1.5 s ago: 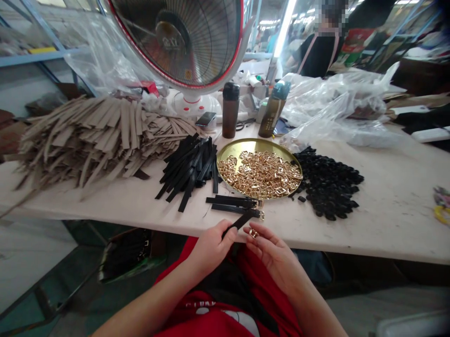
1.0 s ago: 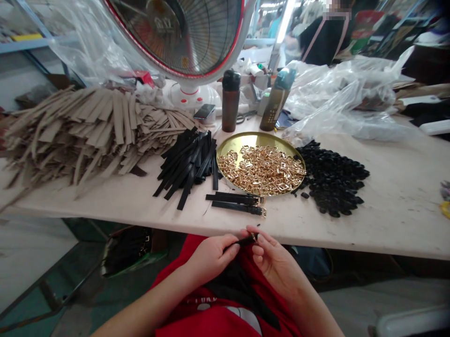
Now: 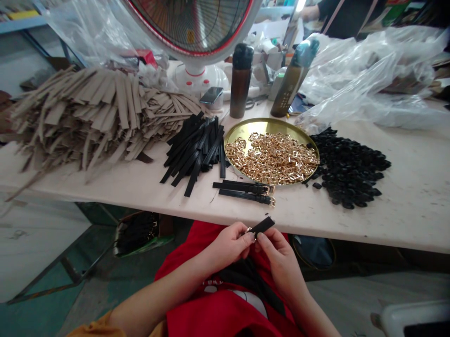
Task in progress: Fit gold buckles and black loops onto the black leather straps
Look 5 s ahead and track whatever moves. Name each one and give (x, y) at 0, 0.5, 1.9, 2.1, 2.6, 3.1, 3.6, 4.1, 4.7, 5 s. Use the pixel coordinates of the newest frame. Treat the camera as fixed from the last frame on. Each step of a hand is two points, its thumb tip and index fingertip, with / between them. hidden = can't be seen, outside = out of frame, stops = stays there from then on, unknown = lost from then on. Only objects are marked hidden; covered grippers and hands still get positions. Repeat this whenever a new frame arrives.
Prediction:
black leather strap: (261, 227) (258, 235) (263, 233) (262, 229) (267, 220) (260, 225) (264, 242) (261, 233) (263, 236) (264, 238)
gold buckle: (251, 232) (247, 237) (253, 234) (257, 225) hidden hidden hidden hidden (258, 238) (254, 233)
small black loop: hidden hidden hidden hidden (314, 182) (274, 223) (273, 241) (270, 231) (270, 234) hidden
left hand: (255, 235)/(251, 241) (253, 241)/(247, 248) (260, 242)/(252, 249) (264, 231)/(259, 229) (267, 223)/(265, 230) (261, 229)/(262, 235) (259, 247)/(260, 253) (259, 234)/(259, 242) (259, 242)/(265, 229) (257, 243)/(254, 234)
right hand: (259, 236)/(257, 239) (255, 245)/(253, 235) (257, 237)/(257, 236) (266, 237)/(259, 234) (317, 183)/(312, 183) (278, 220)/(265, 219) (275, 235)/(260, 234) (274, 226)/(269, 230) (270, 233)/(270, 237) (278, 236)/(267, 249)

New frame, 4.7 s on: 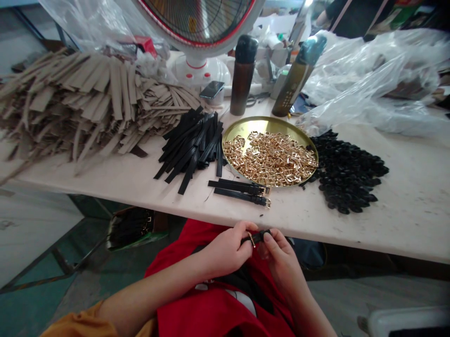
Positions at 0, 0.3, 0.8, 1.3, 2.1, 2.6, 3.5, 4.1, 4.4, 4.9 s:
black leather strap: (256, 238) (257, 241) (251, 253) (242, 252) (240, 268) (236, 280) (236, 285) (237, 280) (235, 284) (235, 284)
gold buckle: (251, 240) (247, 235) (257, 250) (256, 244) (257, 267) hidden hidden hidden hidden hidden
left hand: (251, 244)/(258, 231) (249, 246)/(247, 236) (250, 255)/(250, 250) (243, 260)/(244, 255) (239, 271)/(241, 266) (232, 278)/(239, 275) (232, 284)/(230, 296) (234, 286)/(231, 294) (234, 285)/(227, 299) (234, 286)/(226, 298)
right hand: (263, 236)/(263, 240) (271, 239)/(259, 251) (255, 250)/(258, 258) (251, 243)/(252, 242) (244, 266)/(246, 266) (242, 280)/(241, 283) (242, 280)/(241, 284) (242, 271)/(241, 273) (240, 282)/(236, 280) (239, 282)/(236, 280)

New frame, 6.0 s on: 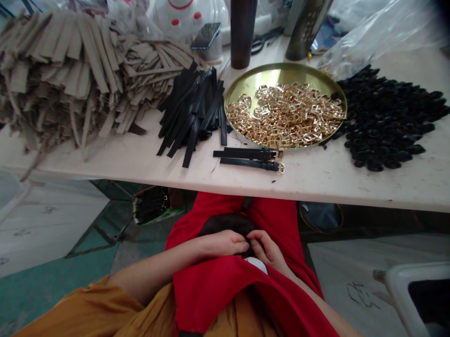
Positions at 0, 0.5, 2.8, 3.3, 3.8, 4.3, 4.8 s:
bunch of buckled black straps: (249, 159) (249, 159) (135, 141) (129, 138) stops
left hand: (249, 247)/(242, 258) (246, 253)/(242, 260) (129, 138)/(118, 130) (158, 99)/(155, 99) (192, 88)/(180, 89) (182, 88)/(179, 95) (251, 79)/(248, 88)

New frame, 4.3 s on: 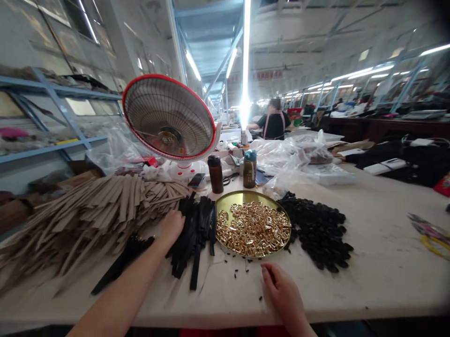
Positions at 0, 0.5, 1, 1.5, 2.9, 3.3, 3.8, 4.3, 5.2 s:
black leather strap: hidden (232, 201) (257, 200) (252, 204) (279, 298) (274, 299) (260, 299) (265, 332) (275, 295)
left hand: (185, 216)/(182, 219) (228, 209)/(227, 212) (254, 205)/(253, 205) (248, 211)/(249, 210) (264, 310)/(258, 293) (243, 302)/(242, 301) (256, 287)/(258, 291) (270, 312)/(269, 320) (277, 296)/(286, 301)
right hand: (265, 269)/(261, 268) (259, 245)/(258, 230) (261, 233)/(268, 217) (264, 231)/(269, 218) (303, 290)/(301, 290) (314, 295)/(312, 290) outside (277, 286)/(279, 305) (285, 276)/(289, 291)

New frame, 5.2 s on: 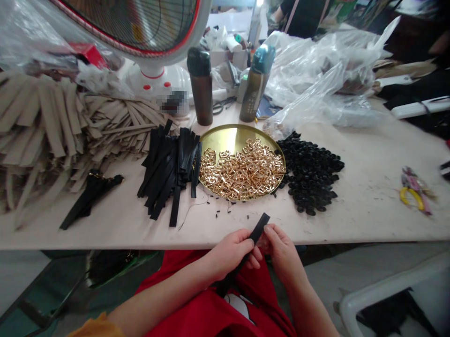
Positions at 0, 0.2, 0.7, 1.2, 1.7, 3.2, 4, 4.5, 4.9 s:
black leather strap: (252, 241) (260, 234) (252, 231) (250, 234) (242, 236) (262, 223) (242, 235) (240, 241) (234, 220)
small black loop: hidden hidden hidden hidden (299, 196) (279, 207) (251, 230) (248, 237) hidden
left hand: (255, 244)/(262, 247) (258, 242)/(263, 240) (245, 236)/(245, 245) (245, 241)/(244, 249) (239, 244)/(238, 251) (256, 232)/(256, 236) (237, 241)/(237, 247) (237, 247)/(241, 230) (229, 224)/(232, 234)
right hand: (267, 226)/(266, 237) (273, 225)/(269, 223) (295, 193)/(297, 192) (307, 193)/(305, 190) (300, 194)/(298, 193) (282, 209)/(279, 205) (254, 232)/(254, 228) (249, 239)/(245, 234) (253, 197)/(255, 198)

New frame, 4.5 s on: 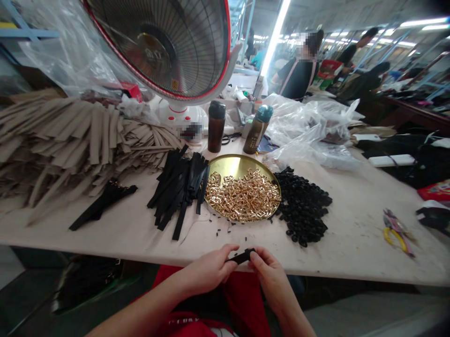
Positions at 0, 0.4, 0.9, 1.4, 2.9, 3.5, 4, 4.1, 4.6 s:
black leather strap: (240, 257) (236, 236) (228, 224) (232, 238) (240, 270) (247, 263) (242, 258) (239, 255) (242, 258)
gold buckle: hidden (255, 217) (242, 220) (236, 248) (232, 264) (237, 261) hidden hidden hidden
small black loop: hidden hidden hidden hidden hidden hidden (289, 227) (283, 226) (250, 256)
left hand: (237, 261)/(242, 246) (232, 239)/(233, 250) (231, 235)/(231, 230) (229, 249)/(232, 251) (233, 269)/(231, 276) (244, 268)/(244, 263) (242, 261)/(238, 271) (242, 257)/(238, 267) (241, 262)/(238, 273)
right hand: (248, 255)/(245, 252) (253, 218)/(255, 219) (245, 222)/(246, 225) (232, 257)/(231, 241) (238, 271)/(240, 272) (248, 269)/(242, 269) (291, 229)/(290, 232) (282, 230)/(282, 233) (254, 255)/(252, 256)

